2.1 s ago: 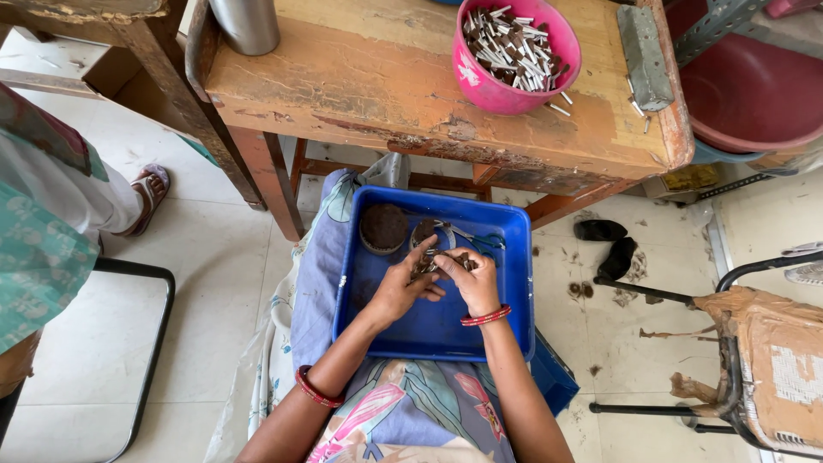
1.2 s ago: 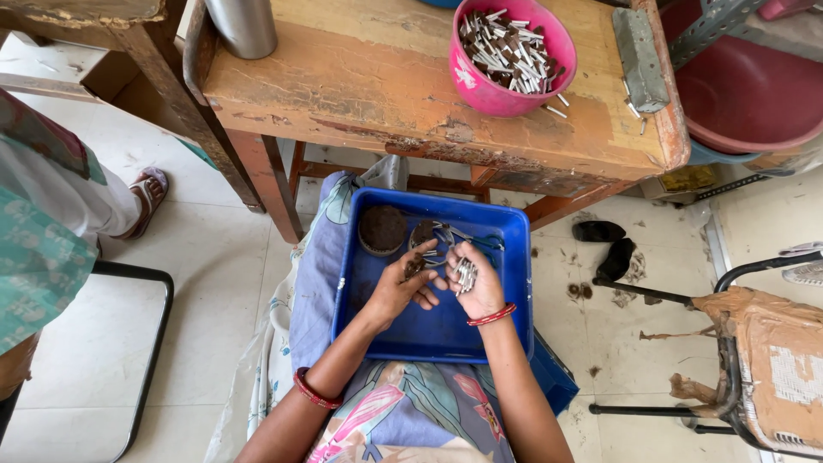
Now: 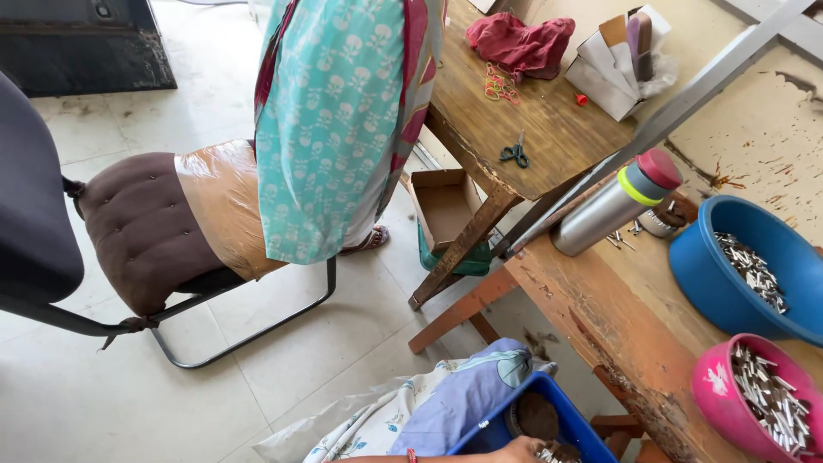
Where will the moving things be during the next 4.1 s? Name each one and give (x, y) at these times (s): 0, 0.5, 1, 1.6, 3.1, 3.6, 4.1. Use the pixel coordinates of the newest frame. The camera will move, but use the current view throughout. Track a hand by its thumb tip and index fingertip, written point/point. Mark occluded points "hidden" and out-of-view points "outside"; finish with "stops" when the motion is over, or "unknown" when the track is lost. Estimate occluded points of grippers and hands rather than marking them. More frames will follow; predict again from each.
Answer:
bunch of white-stemmed brown brush tips: (556, 454) (539, 442) (515, 435) (529, 435) hidden hidden (488, 391)
left hand: (555, 462)/(560, 448) (545, 450)/(552, 450) (520, 444)/(526, 443) (533, 442)/(539, 442) unknown
right hand: (583, 431)/(579, 427) outside (803, 366)/(819, 353) (591, 460)/(595, 452) (546, 455)/(543, 443) (529, 410)/(530, 406) (556, 406)/(559, 397)

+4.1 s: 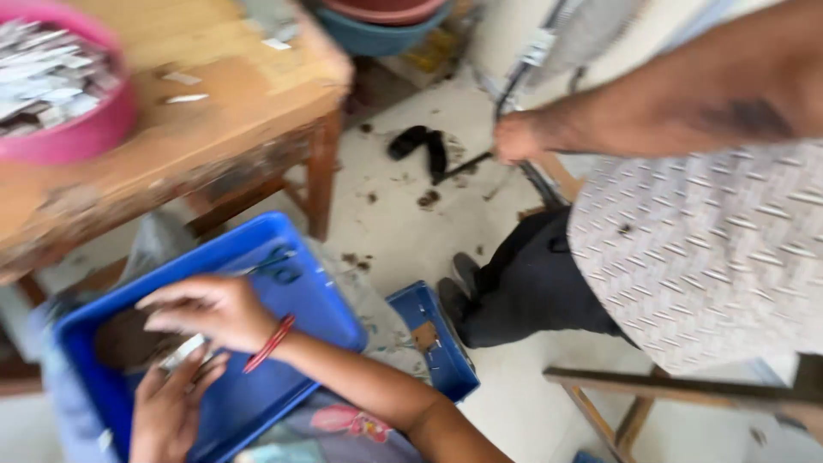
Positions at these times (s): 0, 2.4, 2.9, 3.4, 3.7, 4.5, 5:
bunch of white-stemmed brown brush tips: (184, 352) hidden hidden (212, 344) (229, 337) (231, 338) (238, 331)
right hand: (167, 317)/(158, 307) (239, 274)/(232, 279) (234, 268)/(229, 274) (213, 324)/(207, 319) (242, 303)/(232, 301) (258, 295)/(253, 300) (256, 320)/(256, 316)

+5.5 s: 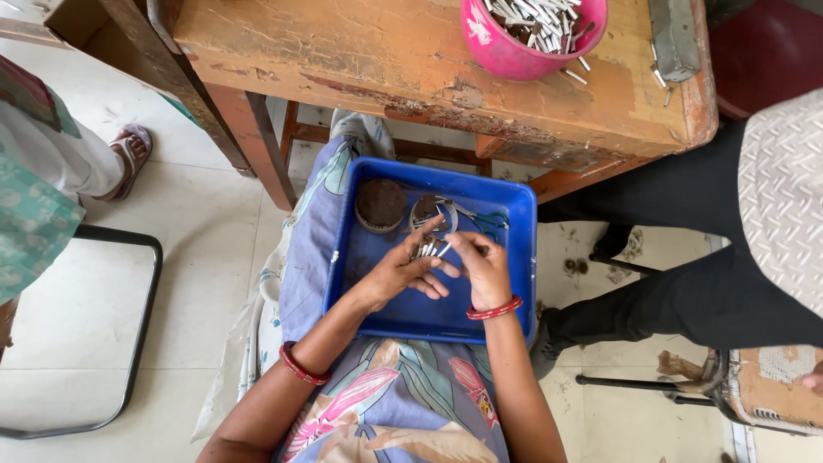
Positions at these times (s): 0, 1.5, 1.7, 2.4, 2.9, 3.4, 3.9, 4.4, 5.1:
thick bundle of white-stemmed brown brush tips: (428, 210) (428, 210) (428, 210) (428, 210) (428, 210) (410, 211) (412, 215) (413, 218) (413, 254)
left hand: (435, 260)/(439, 219) (433, 261)/(432, 215) (433, 263)/(431, 215) (393, 225)/(413, 210) (375, 225)/(390, 223) (370, 217)/(385, 216) (374, 215)/(388, 214) (382, 216)/(394, 213) (432, 258)/(436, 251)
right hand: (455, 240)/(449, 239) (446, 238)/(441, 242) (457, 228)/(451, 234) (414, 240)/(423, 236) (518, 34)/(524, 20) (420, 234)/(425, 228) (391, 203)/(407, 194) (413, 194)/(422, 200) (436, 221)/(435, 212)

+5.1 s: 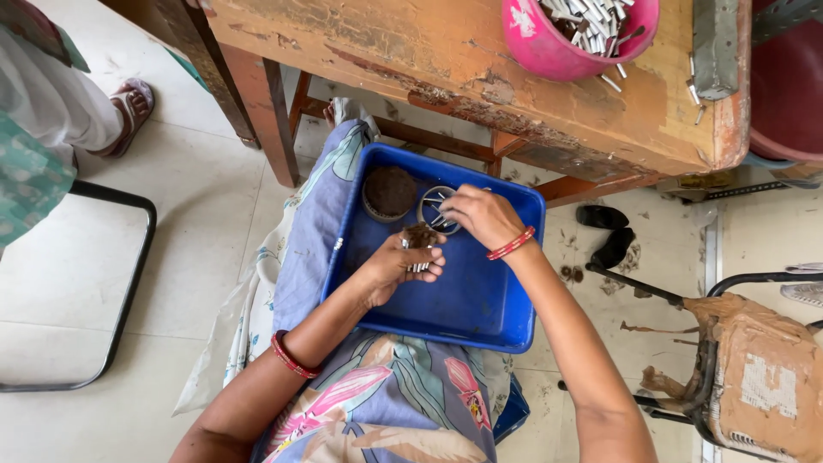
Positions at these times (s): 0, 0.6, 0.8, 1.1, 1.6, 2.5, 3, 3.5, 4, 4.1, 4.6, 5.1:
thick bundle of white-stemmed brown brush tips: (418, 247) (396, 227) (398, 227) (401, 230) (403, 235) (401, 234) (417, 232) stops
left hand: (437, 253)/(441, 246) (411, 224)/(414, 214) (414, 225)/(418, 215) (416, 230)/(423, 218) (418, 234)/(428, 230) (427, 247)/(428, 233) (431, 246)/(432, 232) (432, 249)/(434, 235) (434, 250)/(439, 233) (434, 250)/(438, 225) (432, 248)/(436, 237) (431, 248)/(432, 232)
right hand: (444, 215)/(443, 206) (446, 219)/(454, 219) (453, 222)/(451, 224) (443, 235)/(440, 238) (444, 227)/(439, 229) (401, 269)/(397, 211) (444, 240)/(445, 237) (438, 239)/(440, 244) (462, 226)/(458, 227) (474, 221)/(466, 223) (458, 225)/(452, 223) (436, 238)/(437, 233)

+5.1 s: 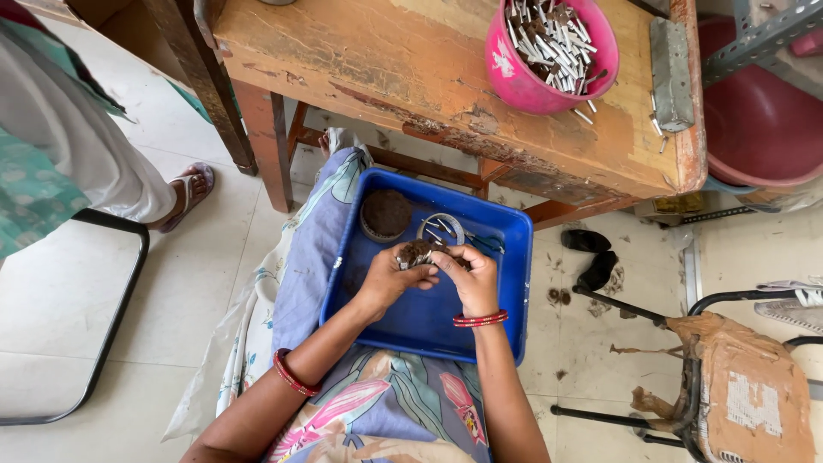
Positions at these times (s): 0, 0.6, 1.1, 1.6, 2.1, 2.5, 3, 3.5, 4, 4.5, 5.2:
right hand: (436, 259)/(436, 255) (466, 239)/(460, 242) (451, 247)/(450, 247) (466, 239)/(456, 244) (458, 240)/(453, 241) (435, 255)/(436, 253) (445, 250)/(441, 247) (462, 239)/(457, 241) (448, 247)/(443, 246) (439, 256)/(439, 251) (452, 247)/(446, 245)

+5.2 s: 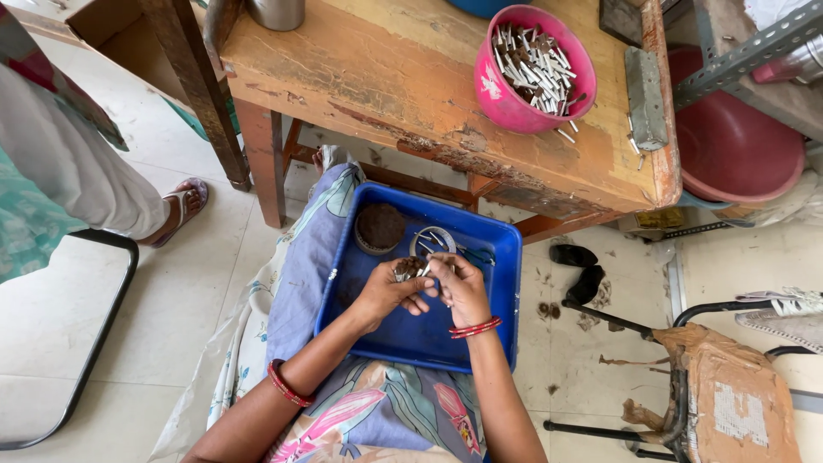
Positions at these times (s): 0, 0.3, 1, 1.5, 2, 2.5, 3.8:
thick bundle of white-stemmed brown brush tips: (410, 269) (410, 269) (397, 265) (398, 256) (414, 258) (419, 266) (420, 276)
left hand: (428, 280)/(432, 274) (427, 278)/(430, 274) (408, 265)/(418, 255) (407, 260)/(414, 252) (426, 267)/(431, 259) (431, 277)/(436, 271) (432, 286)/(430, 243)
right hand: (445, 260)/(439, 257) (441, 261)/(440, 261) (535, 172)/(526, 177) outside (451, 258)/(446, 249) (443, 260)/(440, 258) (430, 273)/(428, 271)

